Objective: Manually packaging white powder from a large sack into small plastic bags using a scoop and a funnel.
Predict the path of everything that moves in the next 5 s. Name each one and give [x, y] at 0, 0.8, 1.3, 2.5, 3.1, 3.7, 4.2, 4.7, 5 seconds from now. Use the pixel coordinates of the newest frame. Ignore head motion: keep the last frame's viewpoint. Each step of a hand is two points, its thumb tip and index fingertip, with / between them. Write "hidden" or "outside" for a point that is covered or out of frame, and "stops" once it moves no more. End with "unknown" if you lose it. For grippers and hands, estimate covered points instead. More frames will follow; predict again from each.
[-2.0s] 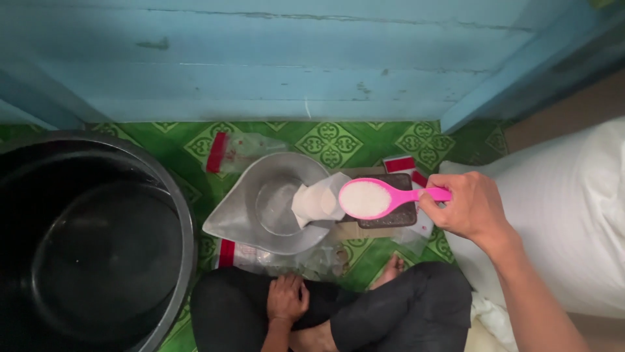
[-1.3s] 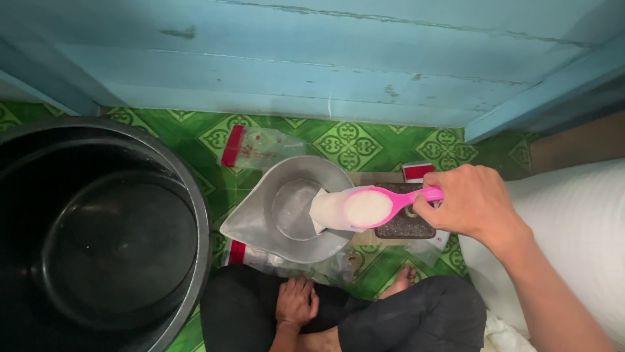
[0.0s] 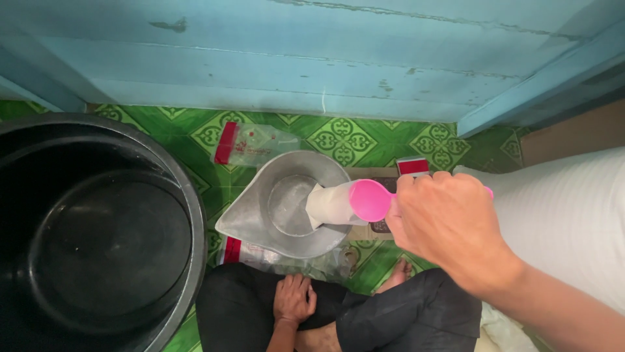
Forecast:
pink plastic scoop: [385, 200] [419, 207] [412, 215] [408, 214] [407, 214] [464, 256] outside outside outside
left hand: [311, 288]/[309, 282] [309, 289]/[307, 281] [308, 288]/[306, 281] [307, 287]/[304, 281] [306, 287]/[304, 281] [307, 286]/[305, 278] [309, 288]/[304, 286] [321, 295]/[317, 292] [321, 296]/[317, 293]
right hand: [408, 197]/[425, 203] [462, 214]/[475, 218] [452, 229]/[456, 229] [448, 230]/[451, 230] [447, 230]/[449, 231] [506, 279]/[506, 282] outside outside outside

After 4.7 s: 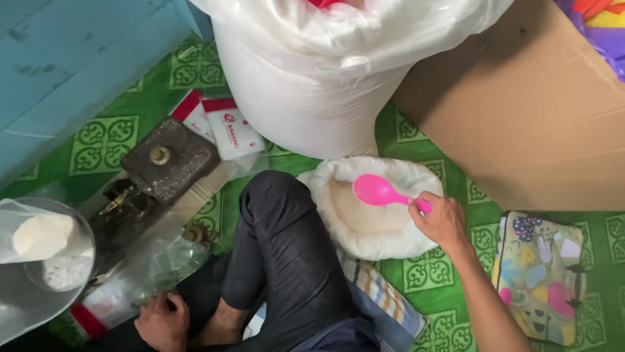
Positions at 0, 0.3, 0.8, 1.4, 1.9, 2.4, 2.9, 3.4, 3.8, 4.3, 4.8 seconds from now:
pink plastic scoop: [389, 195] [377, 199] [371, 207] [376, 211] [383, 196] [256, 187] [79, 204] [31, 201] [21, 205] [3, 210] outside
left hand: [168, 296]/[167, 296] [170, 296]/[168, 296] [171, 296]/[168, 295] [169, 296]/[166, 296] [171, 302]/[168, 301] outside outside [80, 347]/outside [82, 345]/outside stops
right hand: [414, 205]/[420, 206] [397, 215]/[402, 218] [384, 224]/[388, 224] [396, 227]/[399, 234] [408, 208]/[413, 210] [286, 186]/[298, 185] [94, 185]/[114, 175] [35, 175]/[52, 161] [23, 178]/[43, 164] [1, 186]/[24, 169] outside/[12, 165]

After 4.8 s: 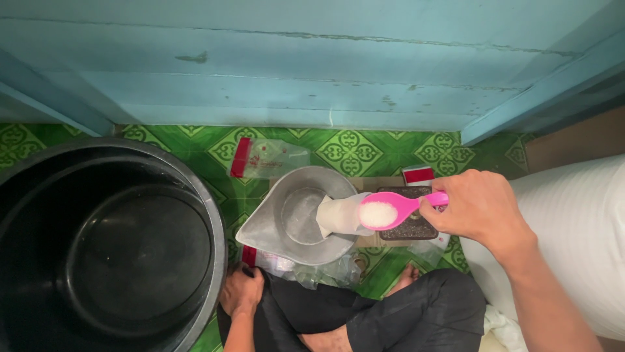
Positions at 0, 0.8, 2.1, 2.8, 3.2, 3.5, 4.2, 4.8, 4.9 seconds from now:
right hand: [431, 202]/[446, 198] [424, 200]/[438, 191] [423, 198]/[438, 192] [428, 202]/[447, 204] [439, 205]/[456, 205] [446, 206]/[457, 198] stops

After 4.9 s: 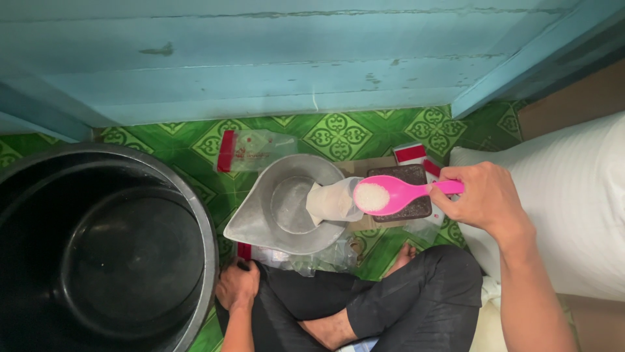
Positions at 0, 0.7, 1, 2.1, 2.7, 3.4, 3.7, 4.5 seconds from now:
pink plastic scoop: [401, 193] [406, 196] [422, 209] outside outside hidden hidden hidden
left hand: [249, 263]/[243, 267] [247, 262]/[241, 269] [245, 260]/[237, 272] [218, 257]/[211, 258] [230, 270]/[219, 266] [305, 253]/[296, 240] [350, 218]/[324, 198] [329, 222]/[322, 207]
right hand: [438, 190]/[449, 184] [444, 195]/[454, 190] [463, 212]/[472, 206] outside outside [380, 241]/[385, 221] [352, 199]/[365, 172] [360, 192]/[359, 195]

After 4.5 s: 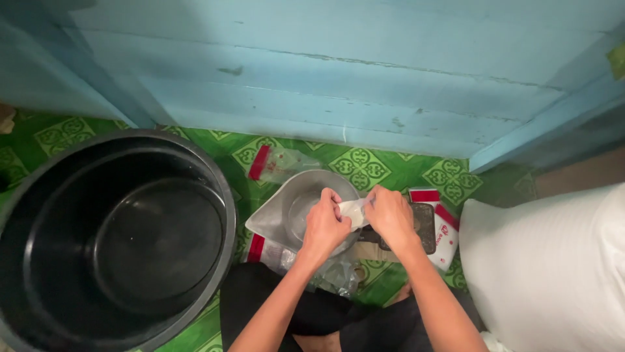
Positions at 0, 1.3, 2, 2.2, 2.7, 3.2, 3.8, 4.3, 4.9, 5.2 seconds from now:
small plastic bag of white powder: [353, 213] [301, 229] [302, 271] [317, 288] [305, 294] [298, 296] [294, 289] [239, 305] [146, 279] [181, 256]
left hand: [342, 220]/[338, 206] [328, 282]/[285, 211] [301, 307]/[277, 257] [309, 321]/[287, 272] [299, 336]/[280, 289] [305, 328]/[283, 284] [294, 309]/[268, 280] [244, 314]/[216, 288] [117, 299]/[97, 281] [159, 276]/[159, 266]
right hand: [372, 201]/[371, 206] [314, 214]/[320, 219] [327, 263]/[317, 227] [316, 269]/[308, 236] [325, 256]/[322, 238] [308, 275]/[307, 255] [311, 269]/[307, 258] [236, 309]/[225, 294] [135, 267]/[140, 267] [177, 241]/[179, 239]

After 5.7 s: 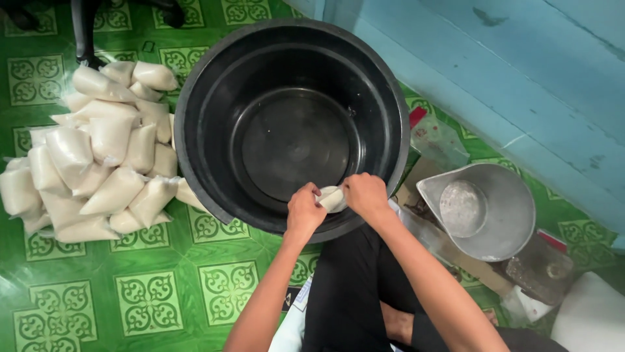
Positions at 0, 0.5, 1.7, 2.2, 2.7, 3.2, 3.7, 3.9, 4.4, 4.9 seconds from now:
small plastic bag of white powder: [331, 198] [335, 205] [363, 227] stops
empty clear plastic bag: hidden hidden hidden hidden [433, 285] [441, 285] [483, 320] [485, 321] [463, 299] [491, 331]
left hand: [316, 205]/[319, 197] [327, 207]/[318, 197] [414, 348]/[423, 346] unknown
right hand: [346, 188]/[348, 189] [348, 202]/[352, 191] [439, 304]/[439, 296] [469, 345]/[477, 322] [446, 309]/[463, 300] [455, 314]/[460, 307] [499, 317]/[497, 309] [519, 325]/[514, 316] [459, 318]/[471, 292] [506, 343]/[510, 339]

